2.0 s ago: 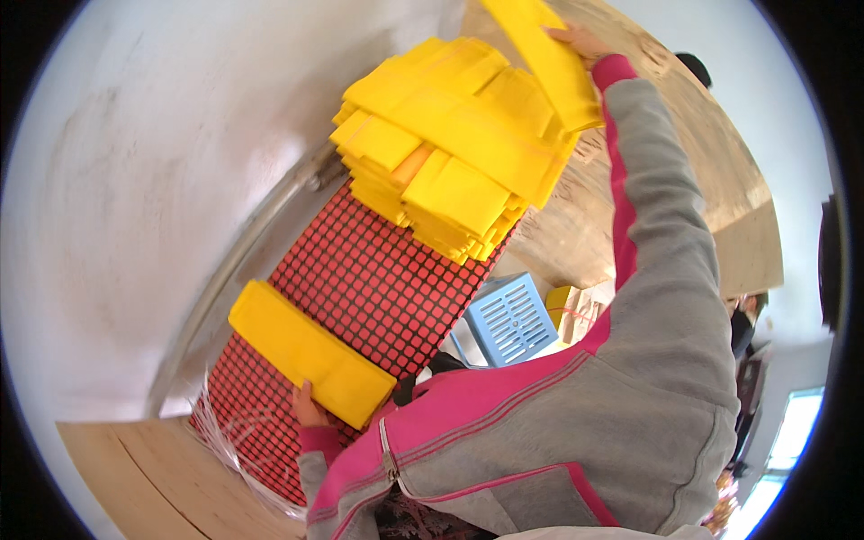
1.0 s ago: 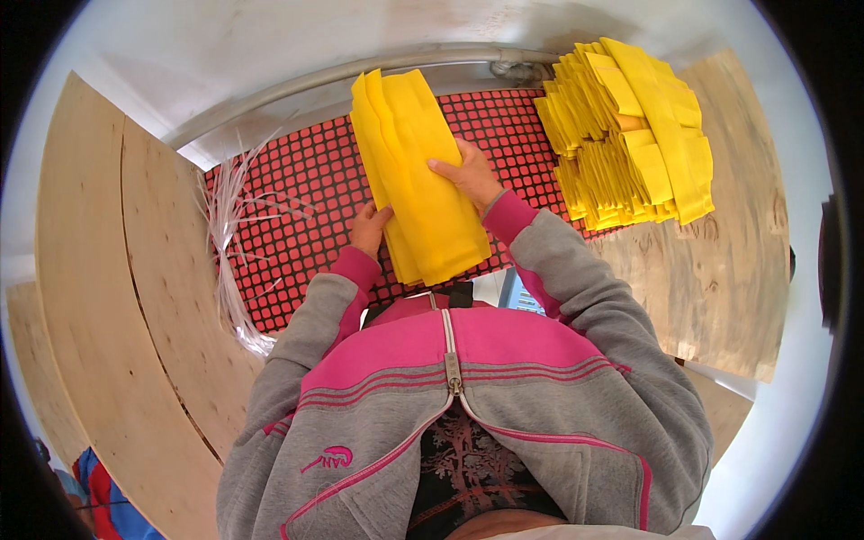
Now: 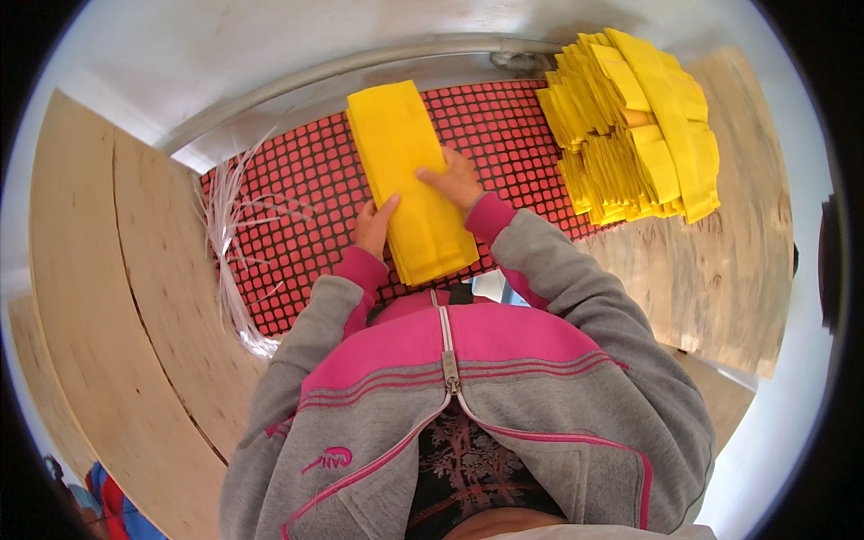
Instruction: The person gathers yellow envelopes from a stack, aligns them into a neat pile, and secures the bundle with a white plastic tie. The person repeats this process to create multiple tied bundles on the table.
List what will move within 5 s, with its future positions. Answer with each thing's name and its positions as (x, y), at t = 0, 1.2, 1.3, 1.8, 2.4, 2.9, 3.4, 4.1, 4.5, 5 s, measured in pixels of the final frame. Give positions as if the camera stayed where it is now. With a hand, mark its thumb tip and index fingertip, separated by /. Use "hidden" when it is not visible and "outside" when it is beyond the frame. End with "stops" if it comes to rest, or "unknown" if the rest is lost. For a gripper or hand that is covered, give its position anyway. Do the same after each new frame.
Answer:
yellow envelope: (674, 119) (652, 112) (653, 112) (683, 129) (476, 159) (419, 179) (412, 182) hidden hidden hidden
yellow envelope: (657, 162) (657, 162) (657, 162) (657, 162) (657, 162) (657, 162) (657, 162) (657, 162) (657, 162) (683, 157)
right hand: (417, 174)/(421, 160) (658, 105)/(677, 102) (659, 105)/(677, 101) (686, 96)/(676, 89) (487, 127)/(475, 121) (417, 159)/(417, 152) (415, 161)/(416, 155) (465, 168)/(473, 156) (696, 172)/(692, 171) (696, 164)/(693, 167)

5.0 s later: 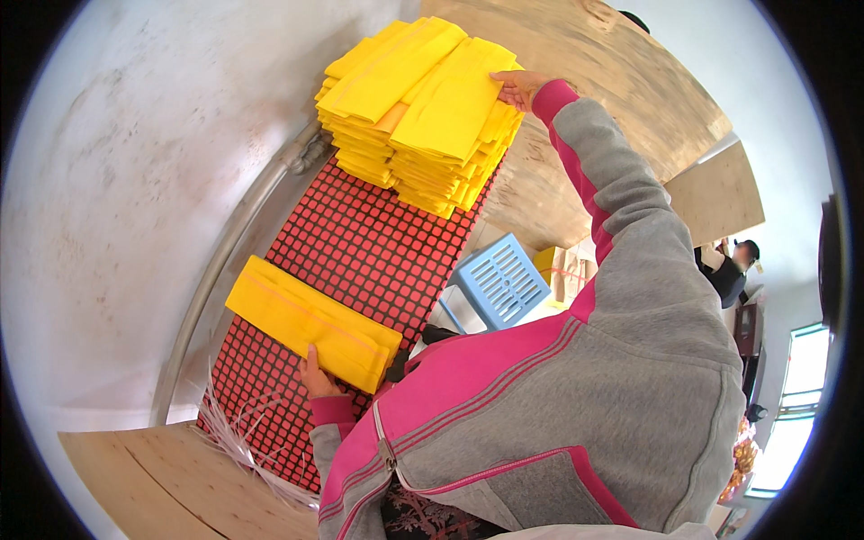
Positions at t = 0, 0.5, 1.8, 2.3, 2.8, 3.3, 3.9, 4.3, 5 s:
yellow envelope: (456, 99) (460, 98) (300, 327) (278, 331) (297, 334) (305, 327) (309, 326) (309, 326) hidden
left hand: (311, 347)/(316, 339) (315, 344)/(316, 337) (319, 340)/(320, 335) (317, 339)/(318, 340) (317, 343)/(317, 337) (316, 342)/(317, 338) (301, 346)/(317, 338) (318, 338)/(314, 337) (300, 325)/(299, 324)
right hand: (489, 78)/(491, 81) (498, 61)/(496, 63) (299, 295)/(296, 293) (284, 277)/(274, 275) (302, 292)/(295, 291) (304, 292)/(301, 289) (305, 293)/(303, 288) (303, 294)/(304, 278) (309, 300)/(324, 297)

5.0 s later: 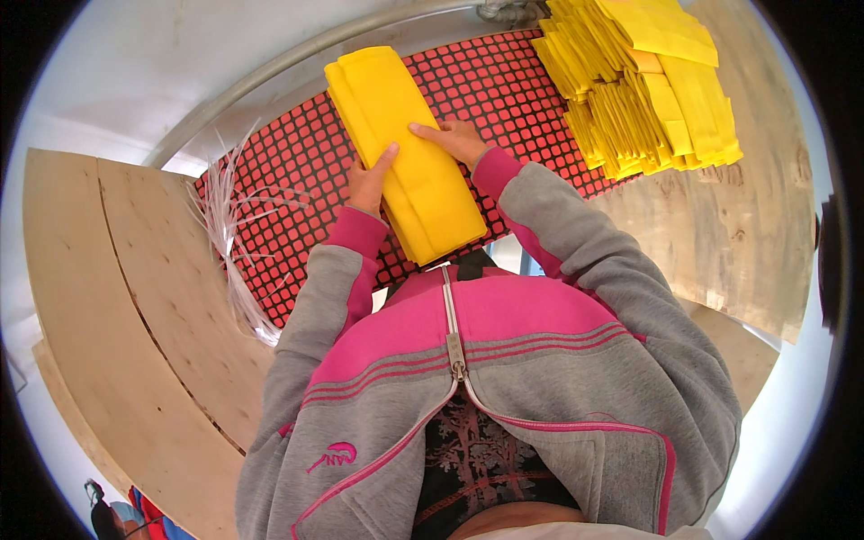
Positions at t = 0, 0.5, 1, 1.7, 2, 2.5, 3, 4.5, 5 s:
stack of yellow envelopes: (404, 154) (405, 151) (363, 139) (312, 148) (314, 146) (323, 142) (326, 139) (336, 128) (354, 138)
right hand: (417, 130)/(427, 137) (408, 128)/(425, 134) (380, 113)/(386, 106) (340, 102)/(338, 96) (340, 101)/(344, 94) (346, 95)/(349, 85) (351, 86)/(352, 82) (335, 101)/(350, 82) (360, 98)/(360, 111)

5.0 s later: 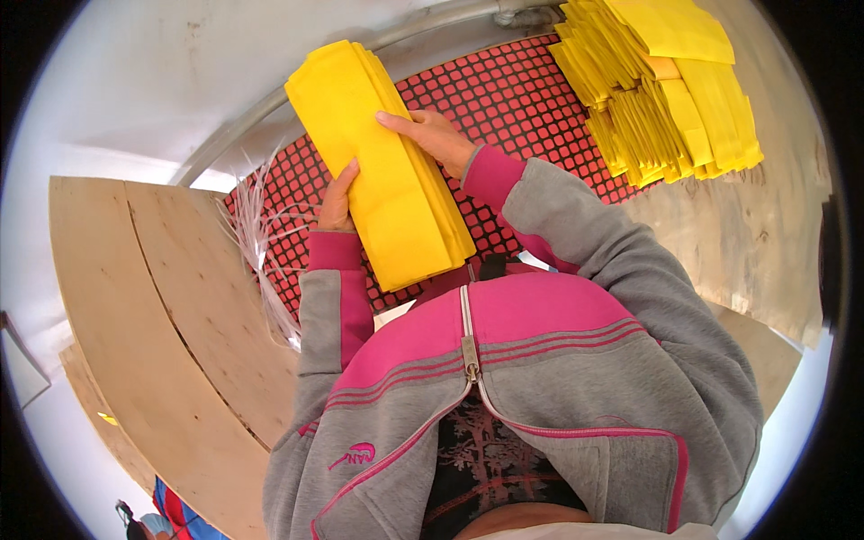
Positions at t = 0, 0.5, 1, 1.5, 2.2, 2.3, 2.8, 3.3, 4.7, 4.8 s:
stack of yellow envelopes: (377, 165) (396, 177) (395, 181) (394, 183) (378, 184) stops
bunch of white plastic ties: (252, 243) (252, 243) (252, 243) (252, 243) (247, 268) (239, 272) (203, 296) (203, 304) (231, 252) (231, 246)
single white plastic tie: hidden hidden hidden hidden hidden hidden hidden (229, 251) outside (429, 30)
left hand: (354, 162)/(366, 151) (382, 175)/(381, 169) (381, 193)/(375, 188) (341, 254)/(331, 247) (268, 264)/(261, 265) (265, 265)/(261, 260) (220, 279)/(238, 262) (222, 281)/(246, 263) (235, 259)/(244, 260) (241, 253)/(242, 259)
right hand: (381, 120)/(383, 130) (405, 146)/(408, 150) (417, 172)/(423, 175) (442, 173)/(447, 170) (462, 162)/(463, 149) (433, 171)/(432, 155) (278, 244)/(275, 228) (234, 254)/(235, 240) outside (433, 33)/(442, 32)

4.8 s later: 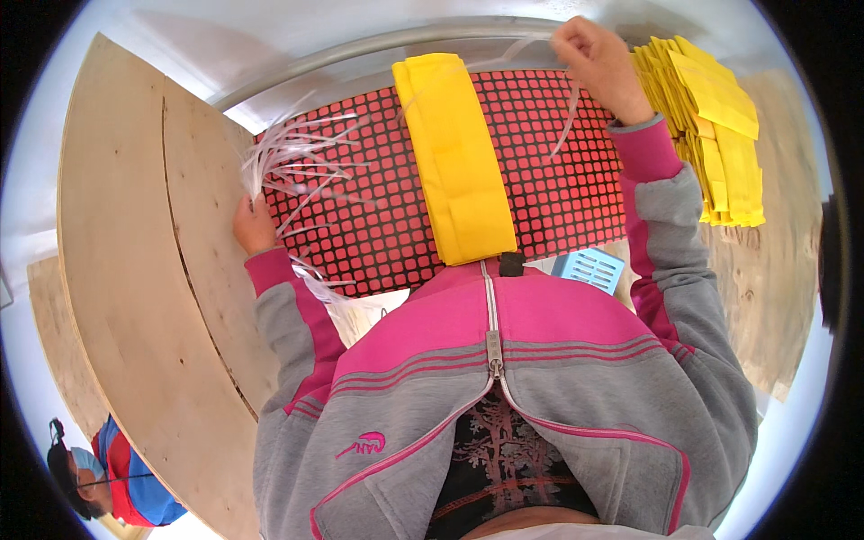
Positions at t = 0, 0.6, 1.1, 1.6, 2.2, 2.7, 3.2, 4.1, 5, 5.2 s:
single white plastic tie: (551, 36) (478, 126) (389, 188) (326, 183) (419, 55) (628, 34) (529, 78) (487, 114) (458, 115) (456, 120)
left hand: (264, 194)/(261, 201) (478, 180)/(497, 165) (352, 164)/(367, 148) (312, 176)/(329, 158) (197, 196)/(201, 182) (256, 211)/(254, 220) (457, 161)/(473, 159) (433, 111)/(443, 110) (414, 127)/(427, 122) (410, 132)/(422, 129)
right hand: (554, 40)/(559, 42) (494, 129)/(498, 128) (403, 178)/(411, 196) (330, 196)/(343, 198) (452, 47)/(437, 62) (667, 34)/(655, 37) (551, 80)/(541, 89) (520, 106)/(522, 100) (492, 119)/(466, 107) (482, 125)/(465, 109)

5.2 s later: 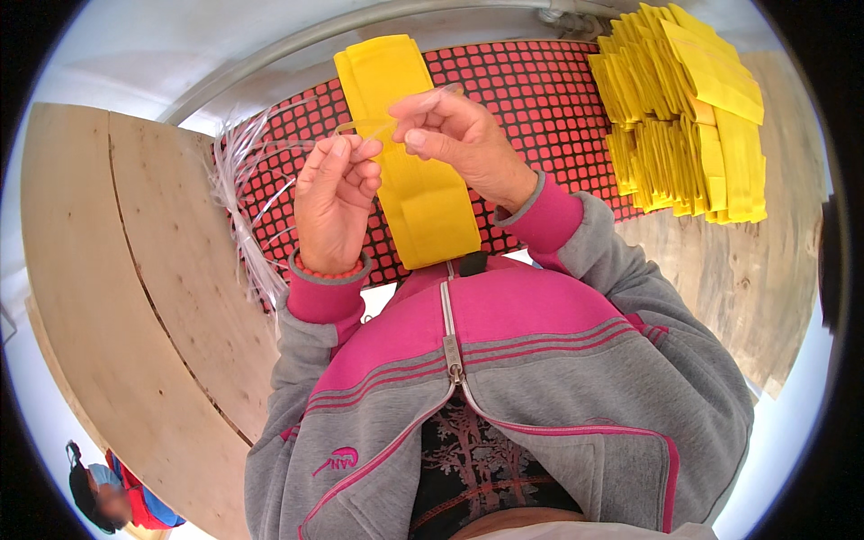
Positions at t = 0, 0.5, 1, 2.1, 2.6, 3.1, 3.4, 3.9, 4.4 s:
stack of yellow envelopes: (406, 162) (406, 162) (406, 162) (406, 162) (406, 162) (406, 162) (406, 162) (418, 148) (415, 149)
single white plastic tie: (382, 127) (378, 120) (392, 137) (410, 145) stops
left hand: (332, 147)/(346, 141) (301, 157)/(317, 145) (305, 164)/(315, 152) (352, 163)/(358, 165) (356, 157)/(363, 159) (355, 151)/(362, 156) (356, 148)/(366, 151) (365, 142)/(375, 143) (369, 143)/(383, 139)
right hand: (410, 132)/(392, 112) (448, 92)/(442, 95) (461, 107)/(452, 104) (464, 122)/(465, 126) (451, 130)/(457, 133) stops

